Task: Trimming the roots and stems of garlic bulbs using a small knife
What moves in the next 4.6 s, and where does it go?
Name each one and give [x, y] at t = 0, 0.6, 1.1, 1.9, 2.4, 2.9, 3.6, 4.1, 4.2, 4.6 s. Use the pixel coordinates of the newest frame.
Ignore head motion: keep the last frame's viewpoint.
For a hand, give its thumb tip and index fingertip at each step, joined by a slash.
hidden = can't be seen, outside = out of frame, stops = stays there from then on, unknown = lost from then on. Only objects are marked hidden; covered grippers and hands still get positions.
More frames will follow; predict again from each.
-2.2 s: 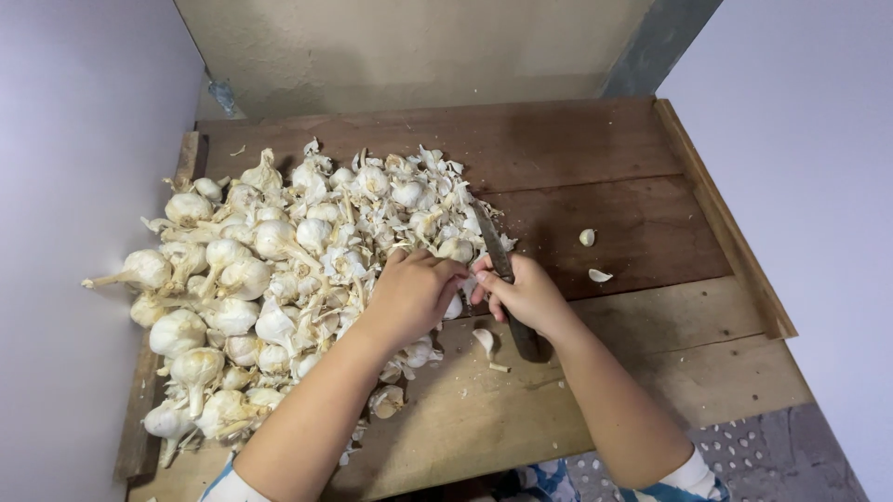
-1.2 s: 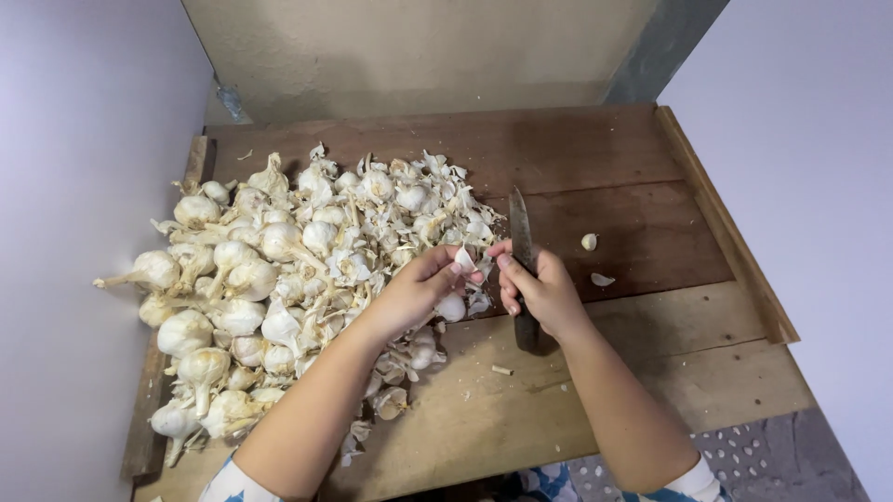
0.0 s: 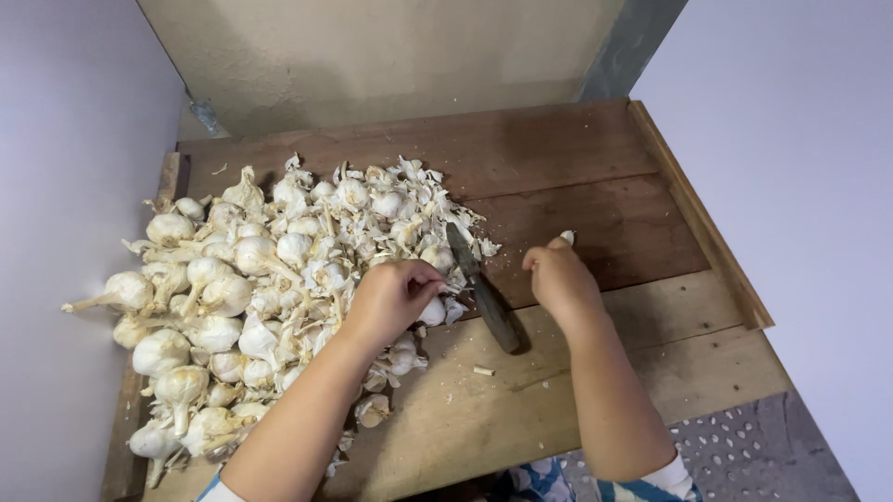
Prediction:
small dark-handled knife: [480, 287] [476, 279] [485, 258] [472, 260] [469, 272] [471, 277] [470, 282] [466, 287] [466, 288] [482, 266]
small garlic clove: [513, 271] [574, 276] stops
partial white garlic bulb: [431, 311] [431, 311] [430, 309] [443, 274] [432, 266] [446, 283] [450, 292] [450, 294] [451, 295] [424, 278]
left hand: [441, 291]/[439, 281] [428, 286]/[429, 278] [426, 327]/[438, 296] [440, 286]/[448, 259] [426, 264]/[443, 252] [445, 285]/[439, 290] [447, 290]/[439, 306] [443, 294]/[433, 319] [443, 292]/[428, 324] [403, 287]/[434, 280]
right hand: [538, 271]/[526, 274] [470, 308]/[488, 281] [479, 267]/[488, 245] [450, 286]/[452, 260] [459, 269]/[447, 293] [444, 303]/[446, 267] [444, 299]/[442, 285] [450, 297]/[445, 294] [452, 297]/[446, 296] [457, 282]/[457, 275]

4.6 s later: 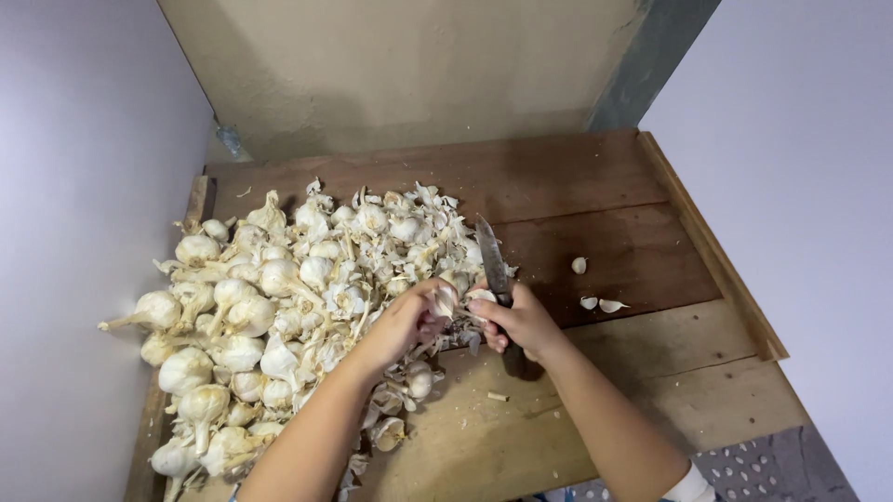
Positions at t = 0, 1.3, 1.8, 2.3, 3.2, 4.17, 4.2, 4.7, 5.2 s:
small dark-handled knife: [500, 290] [494, 322] [517, 283] [501, 293] [472, 309] [472, 311] [473, 310] [479, 315] [468, 319]
partial white garlic bulb: [444, 301] [460, 326] [440, 347] stops
slender garlic clove: [480, 297] [465, 314] [455, 306] [451, 300] [447, 304] [445, 303] stops
left hand: [424, 309]/[454, 303] [454, 325]/[456, 349] [458, 316]/[472, 312] [458, 307]/[475, 287] [452, 305]/[459, 308] [450, 304]/[456, 306] [450, 303]/[455, 306] [458, 301]/[459, 281] [453, 297]/[457, 285]
right hand: [475, 305]/[474, 298] [472, 323]/[457, 304] [497, 279]/[486, 292] [481, 291]/[477, 307] [479, 314]/[454, 287] [473, 312]/[448, 283] [472, 310]/[446, 283] [478, 323]/[460, 283] [471, 325]/[449, 293]

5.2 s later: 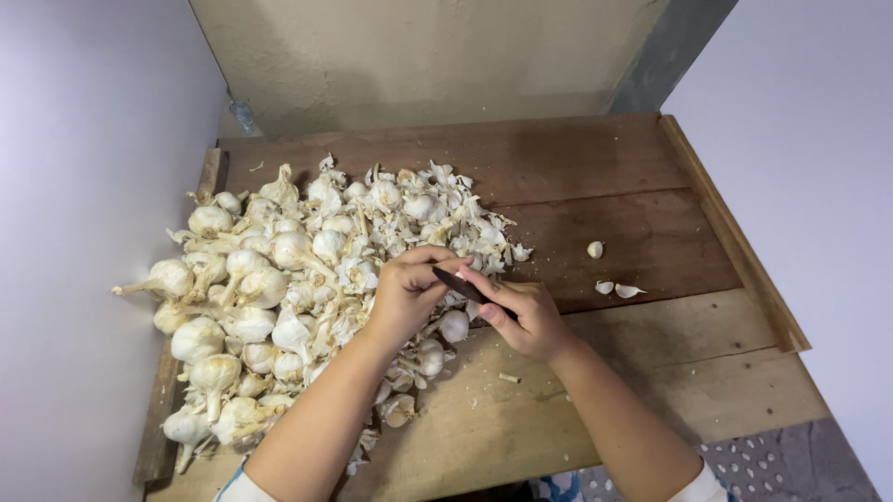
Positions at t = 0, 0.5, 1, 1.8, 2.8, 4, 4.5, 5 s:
small dark-handled knife: [483, 298] [498, 286] [476, 301] [498, 288] [488, 287] [504, 274] [498, 277] [496, 284]
left hand: [468, 275]/[473, 262] [463, 278]/[469, 258] [463, 277]/[461, 265] [467, 283]/[462, 252] [467, 277]/[458, 232] [465, 281]/[466, 256] [475, 282]/[475, 274] [468, 272]/[467, 256]
right hand: [486, 304]/[465, 271] [491, 292]/[466, 272] [477, 310]/[464, 263] [487, 289]/[473, 265] [482, 292]/[462, 259] [509, 277]/[480, 259] [500, 281]/[481, 299] [497, 286]/[477, 260]

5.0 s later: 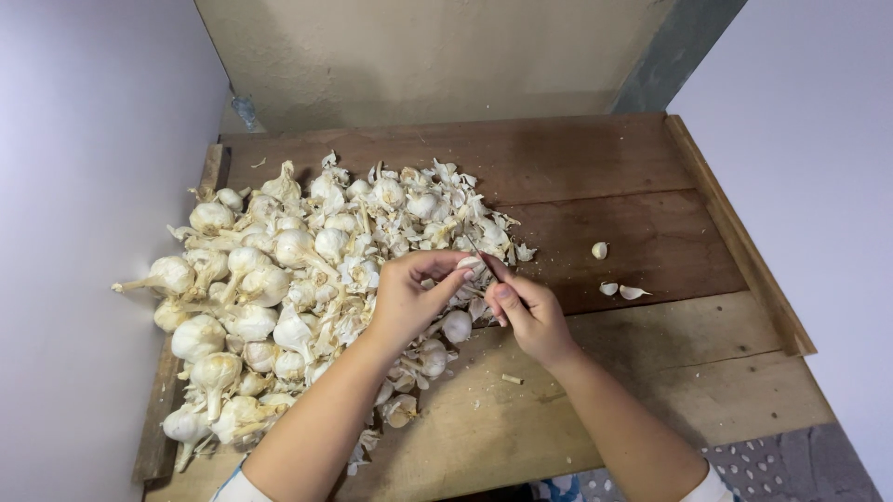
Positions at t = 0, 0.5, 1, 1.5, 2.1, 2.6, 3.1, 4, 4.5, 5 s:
small dark-handled knife: [501, 284] [489, 285] [489, 292] [498, 288] [498, 288] [518, 297] [597, 271] [484, 292] [509, 289] [500, 294]
partial white garlic bulb: [456, 326] [456, 326] [456, 326] [456, 326] [456, 326] [456, 326] [467, 322] [467, 312] stops
slender garlic clove: [469, 262] [462, 271] [459, 274] [466, 275] [469, 271] [485, 290] [533, 285] [612, 278] stops
left hand: [472, 273]/[472, 256] [471, 278]/[467, 274] [474, 275]/[458, 285] [469, 272]/[468, 271] [475, 275]/[473, 266] [483, 304]/[483, 292] [476, 351]/[486, 319] [467, 334]/[470, 307] [475, 334]/[481, 308] [472, 328]/[476, 313]
right hand: [502, 287]/[482, 260] [493, 295]/[478, 260] [484, 299]/[465, 257] [499, 297]/[480, 260] [501, 289]/[493, 318] [483, 300]/[487, 281] [592, 280]/[604, 271] [482, 323]/[488, 305] [498, 312]/[491, 302] [489, 318]/[493, 317]

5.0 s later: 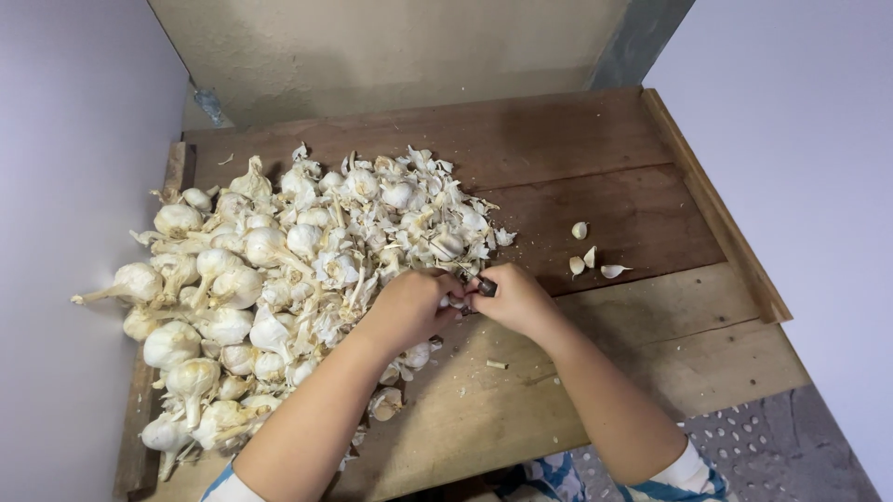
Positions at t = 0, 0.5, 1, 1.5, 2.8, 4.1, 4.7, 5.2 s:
small dark-handled knife: [480, 280] [485, 272] [489, 264] [505, 262] [484, 273] [507, 263] [482, 269] [500, 254]
plump white garlic clove: hidden hidden [453, 281] [452, 270] [454, 269] [450, 259] stops
left hand: [453, 316]/[456, 300] [452, 321]/[458, 299] [454, 306]/[456, 271] [462, 290]/[468, 253] [460, 263]/[481, 244] [445, 258]/[459, 237] [437, 253]/[455, 247] [437, 262]/[460, 248]
right hand: [470, 304]/[474, 303] [476, 289]/[475, 292] [472, 276]/[467, 272] [480, 268]/[474, 264] [487, 274]/[466, 260] [494, 269]/[483, 227] [482, 273]/[464, 246] [495, 256]/[470, 244]

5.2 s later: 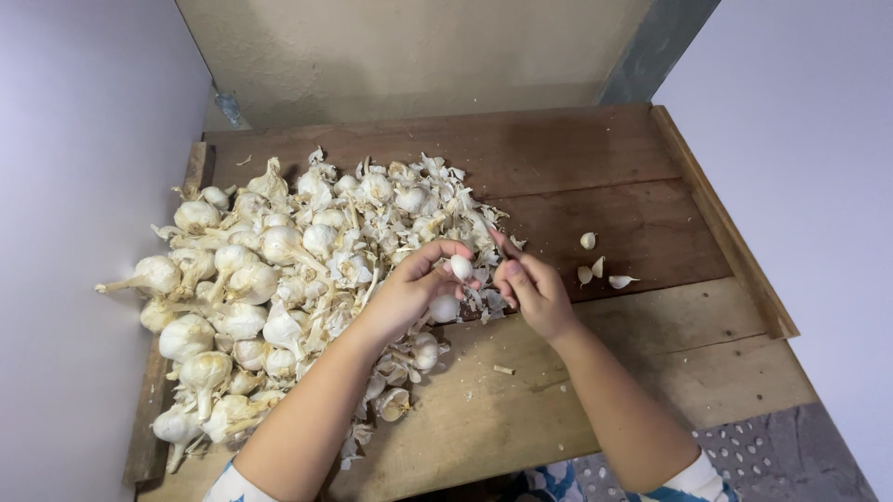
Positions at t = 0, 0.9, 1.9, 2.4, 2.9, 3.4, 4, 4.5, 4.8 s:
small dark-handled knife: [512, 261] [478, 281] [493, 276] [490, 284] [500, 268] [481, 288] [487, 283] [495, 281] [494, 278]
left hand: [450, 266]/[473, 253] [478, 287]/[469, 267] [480, 293]/[463, 268] [474, 289]/[476, 276] [473, 282]/[469, 260] [478, 286]/[466, 266] [472, 287]/[470, 278] [468, 274]/[476, 236] [460, 267]/[474, 223]
right hand: [508, 263]/[483, 250] [480, 288]/[462, 260] [497, 285]/[480, 258] [492, 296]/[475, 255] [504, 260]/[479, 289] [484, 293]/[463, 266] [491, 285]/[469, 260] [483, 280]/[484, 315] [494, 273]/[489, 310]

